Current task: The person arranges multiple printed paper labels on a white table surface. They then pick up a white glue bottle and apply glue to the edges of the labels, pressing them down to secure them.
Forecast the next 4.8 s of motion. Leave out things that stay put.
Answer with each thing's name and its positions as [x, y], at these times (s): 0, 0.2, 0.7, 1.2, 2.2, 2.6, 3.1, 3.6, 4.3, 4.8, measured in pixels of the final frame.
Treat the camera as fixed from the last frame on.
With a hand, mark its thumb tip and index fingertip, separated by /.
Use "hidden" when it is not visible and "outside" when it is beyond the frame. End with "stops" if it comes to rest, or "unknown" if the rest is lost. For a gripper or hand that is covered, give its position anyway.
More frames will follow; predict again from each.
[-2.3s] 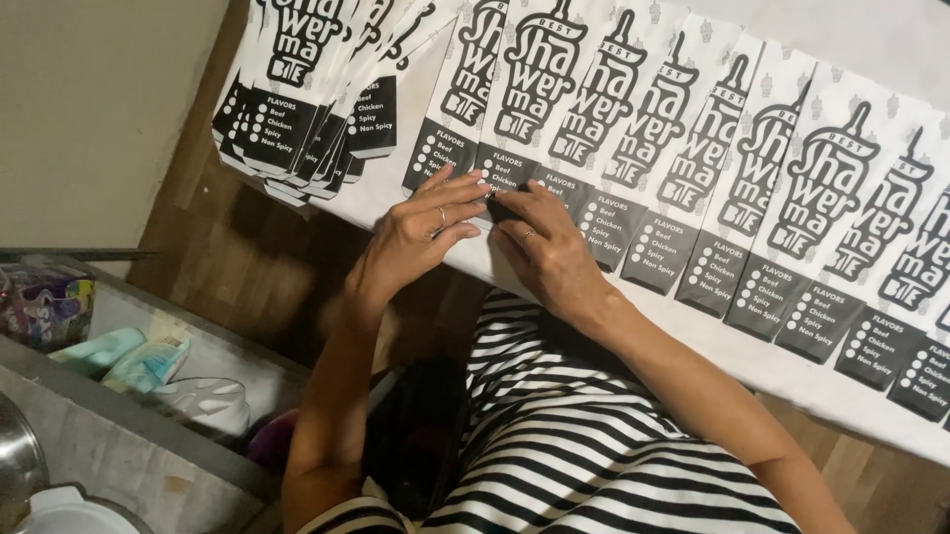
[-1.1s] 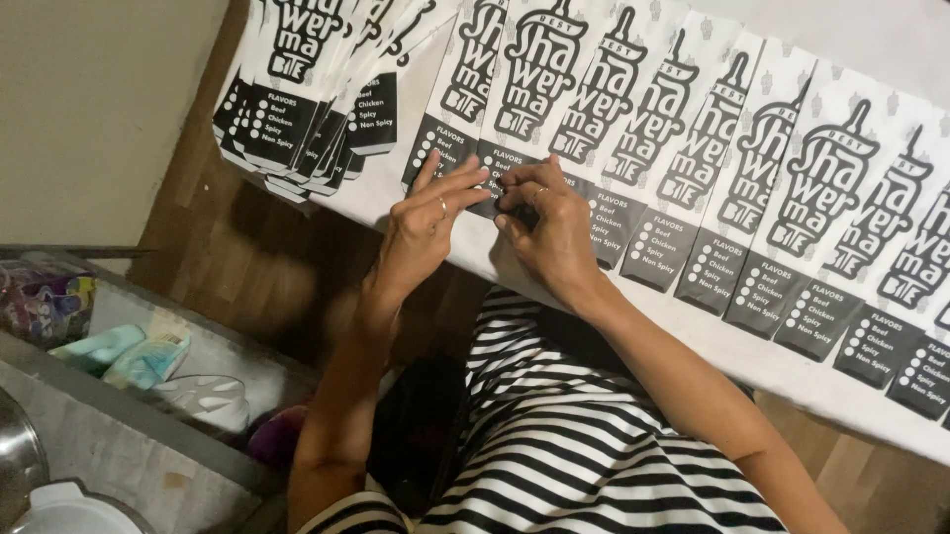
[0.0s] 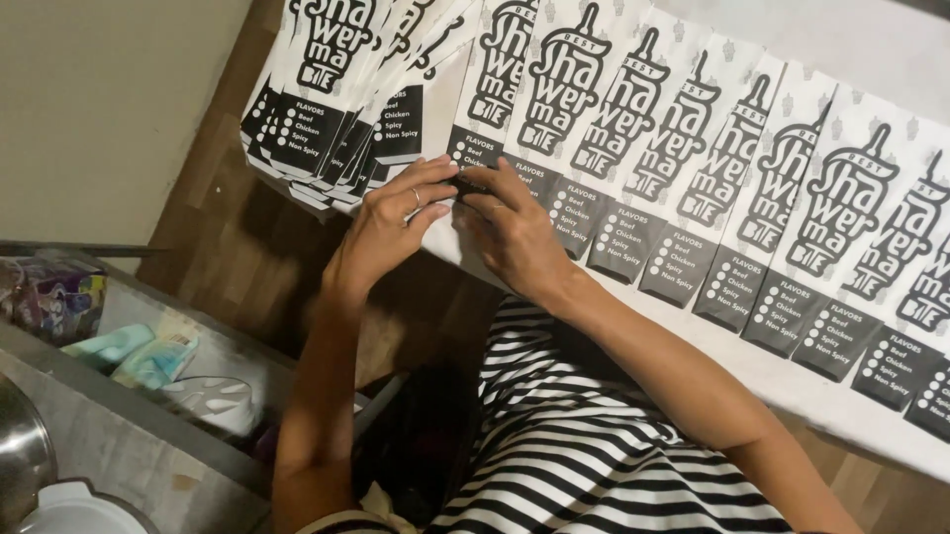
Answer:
left hand: [451, 210]/[457, 194] [451, 203]/[458, 191] [453, 200]/[450, 195] [451, 194]/[444, 196] [449, 184]/[466, 176] [478, 195]/[488, 170] [522, 222]/[527, 195] [802, 272]/[824, 263] outside [949, 459]/outside
right hand: [462, 217]/[460, 202] [457, 211]/[464, 203] [462, 207]/[468, 205] [463, 204]/[468, 205] [474, 201]/[474, 195] [531, 201]/[530, 187] [556, 240]/[558, 220] outside outside outside

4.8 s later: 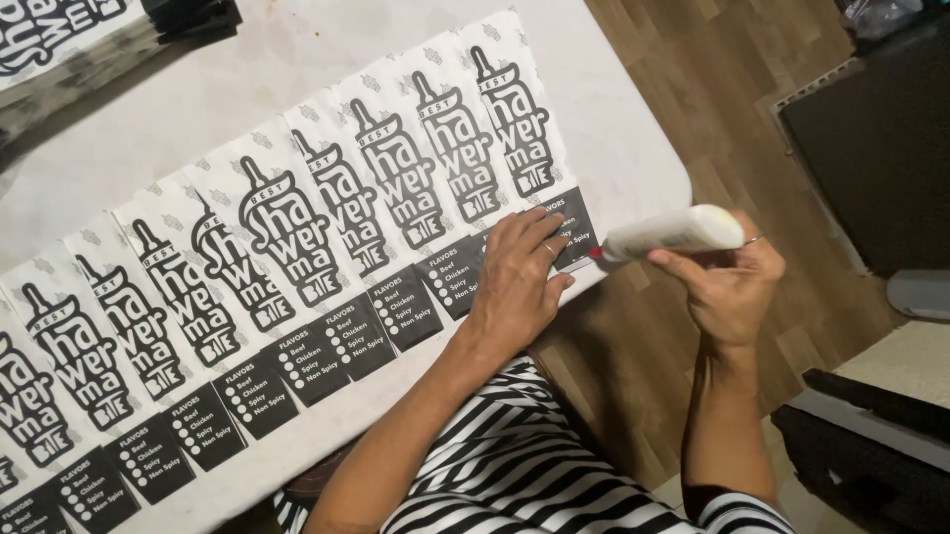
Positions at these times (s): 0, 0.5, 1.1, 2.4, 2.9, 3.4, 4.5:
white glue bottle with red tip: [672, 234] [677, 236] [703, 232] [658, 236] [675, 233] [667, 238] [585, 265]
left hand: [569, 282]/[563, 242] [575, 285]/[566, 245] [574, 260]/[567, 240] [544, 253]/[566, 245] [544, 253]/[567, 246] [540, 255]/[565, 236] [520, 308]/[511, 267]
right hand: [650, 254]/[690, 225] [657, 252]/[695, 227] [682, 238]/[726, 226] [641, 244]/[674, 217] [660, 243]/[694, 222] [651, 243]/[688, 226] [577, 278]/[605, 251]

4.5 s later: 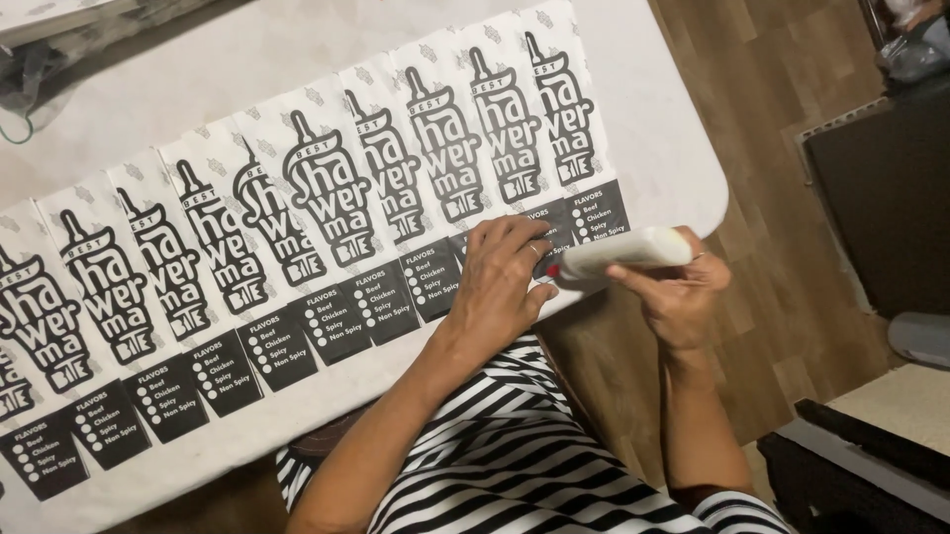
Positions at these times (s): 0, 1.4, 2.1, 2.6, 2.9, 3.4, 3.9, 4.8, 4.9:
white glue bottle with red tip: [625, 254] [703, 235] [727, 234] [597, 252] [551, 267] [605, 257] [572, 261] [648, 258] [609, 261]
left hand: [551, 291]/[548, 250] [546, 257]/[585, 233] [508, 246]/[533, 228] [499, 306]/[498, 271] [500, 316]/[498, 271] [500, 292]/[498, 271] [470, 278]/[499, 275] [453, 274]/[485, 253] [453, 272]/[482, 273]
right hand: [609, 269]/[641, 245] [694, 241]/[721, 232] [727, 236]/[735, 233] [582, 269]/[608, 245] [540, 287]/[562, 261] [592, 269]/[619, 246] [560, 278]/[584, 253] [636, 265]/[652, 251] [594, 271]/[622, 246]

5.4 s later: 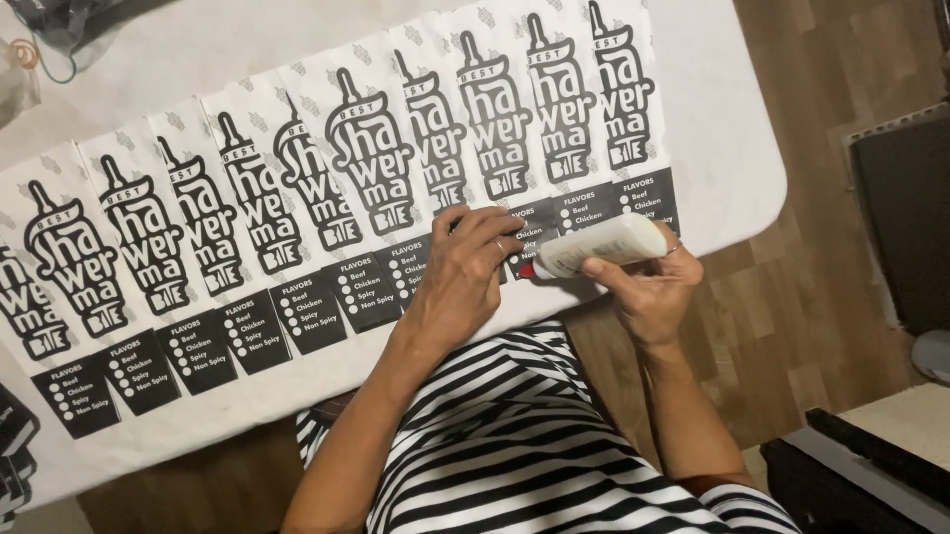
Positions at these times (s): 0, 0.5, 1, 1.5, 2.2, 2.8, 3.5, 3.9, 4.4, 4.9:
white glue bottle with red tip: [600, 246] [780, 238] [761, 231] [785, 226] [783, 223] [590, 253] [565, 259] [532, 271] [596, 256] [562, 260]
left hand: [489, 254]/[518, 255] [533, 241]/[575, 219] [608, 235]/[635, 230] [611, 235]/[630, 231] [555, 236]/[615, 218] [479, 294]/[472, 271] [483, 308]/[469, 271] [480, 309]/[470, 272] [476, 290]/[468, 272] [453, 280]/[469, 275]
right hand: [584, 260]/[613, 234] [779, 239]/[793, 239] [759, 229]/[797, 224] [781, 224]/[815, 213] [784, 226]/[797, 215] [584, 272]/[610, 242] [559, 276]/[583, 252] [526, 289]/[550, 261] [586, 271]/[616, 244] [554, 278]/[578, 253]

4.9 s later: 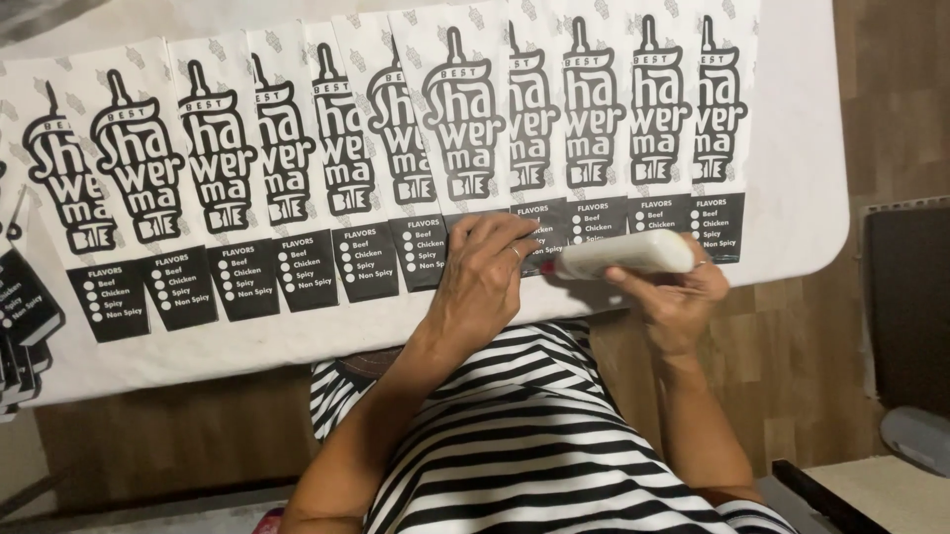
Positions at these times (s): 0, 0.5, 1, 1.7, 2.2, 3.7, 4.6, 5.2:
white glue bottle with red tip: [625, 255] [615, 248] [531, 262] [538, 262] [613, 245] [482, 257] [444, 257] [457, 253]
left hand: [522, 252]/[536, 250] [473, 267]/[476, 257] [479, 304]/[474, 261] [460, 267]/[473, 262] [461, 264]/[474, 259] [406, 273]/[418, 269] [358, 309]/[349, 277] [360, 308]/[350, 276]
right hand: [612, 271]/[643, 251] [600, 264]/[625, 242] [526, 280]/[553, 256] [535, 281]/[560, 255] [603, 256]/[631, 231] [475, 278]/[498, 248] [441, 281]/[460, 247] [458, 273]/[474, 240]

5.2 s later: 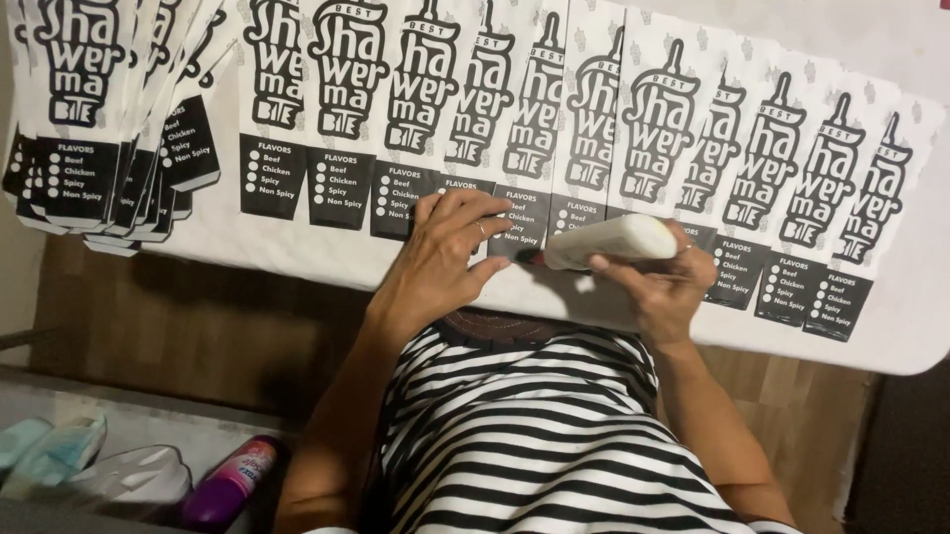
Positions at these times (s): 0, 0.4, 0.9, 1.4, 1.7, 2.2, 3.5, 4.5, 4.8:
white glue bottle with red tip: [609, 243] [578, 243] [623, 244] [604, 237] [615, 245] [606, 244] [548, 225] [566, 224] [519, 207]
left hand: [503, 263]/[508, 231] [496, 244]/[510, 231] [473, 229]/[498, 230] [464, 238]/[472, 228] [476, 260]/[496, 237] [472, 268]/[498, 237] [437, 255]/[441, 221] [415, 226]/[443, 221] [382, 217]/[383, 211]
right hand: [601, 263]/[634, 237] [567, 260]/[599, 235] [608, 260]/[646, 238] [591, 251]/[627, 227] [602, 260]/[639, 235] [594, 258]/[630, 236] [543, 243]/[565, 214] [552, 236]/[585, 210] [504, 221]/[539, 190]

